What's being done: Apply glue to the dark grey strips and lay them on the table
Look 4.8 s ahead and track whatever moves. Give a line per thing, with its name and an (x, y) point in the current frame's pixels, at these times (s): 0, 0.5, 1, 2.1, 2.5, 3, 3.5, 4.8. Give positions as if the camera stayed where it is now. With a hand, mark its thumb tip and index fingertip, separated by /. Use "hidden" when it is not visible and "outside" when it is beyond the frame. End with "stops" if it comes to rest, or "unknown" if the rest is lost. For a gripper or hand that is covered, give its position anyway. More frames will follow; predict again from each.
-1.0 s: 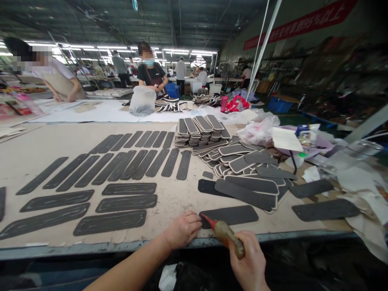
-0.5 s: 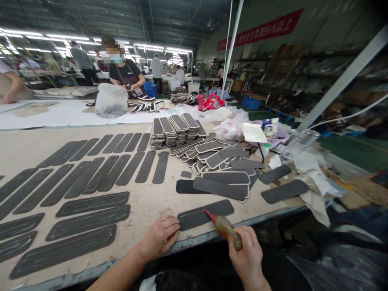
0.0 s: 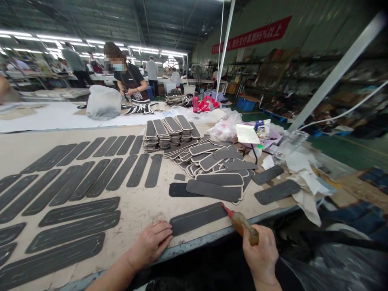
glue squeeze bottle with red nozzle: (242, 226) (198, 241) (199, 254) (219, 241) (219, 240) (243, 232) (248, 228) (257, 243)
left hand: (169, 235)/(174, 233) (169, 237)/(173, 238) (169, 237)/(172, 239) (170, 234)/(175, 234) (169, 235)/(175, 235) (170, 234)/(176, 235) (170, 233)/(176, 234) (170, 232)/(172, 241)
right hand: (246, 227)/(250, 229) (205, 242)/(205, 243) (207, 255)/(206, 256) (229, 244)/(228, 243) (226, 244)/(226, 245) (246, 233)/(250, 234) (252, 228)/(255, 230) (266, 243)/(269, 241)

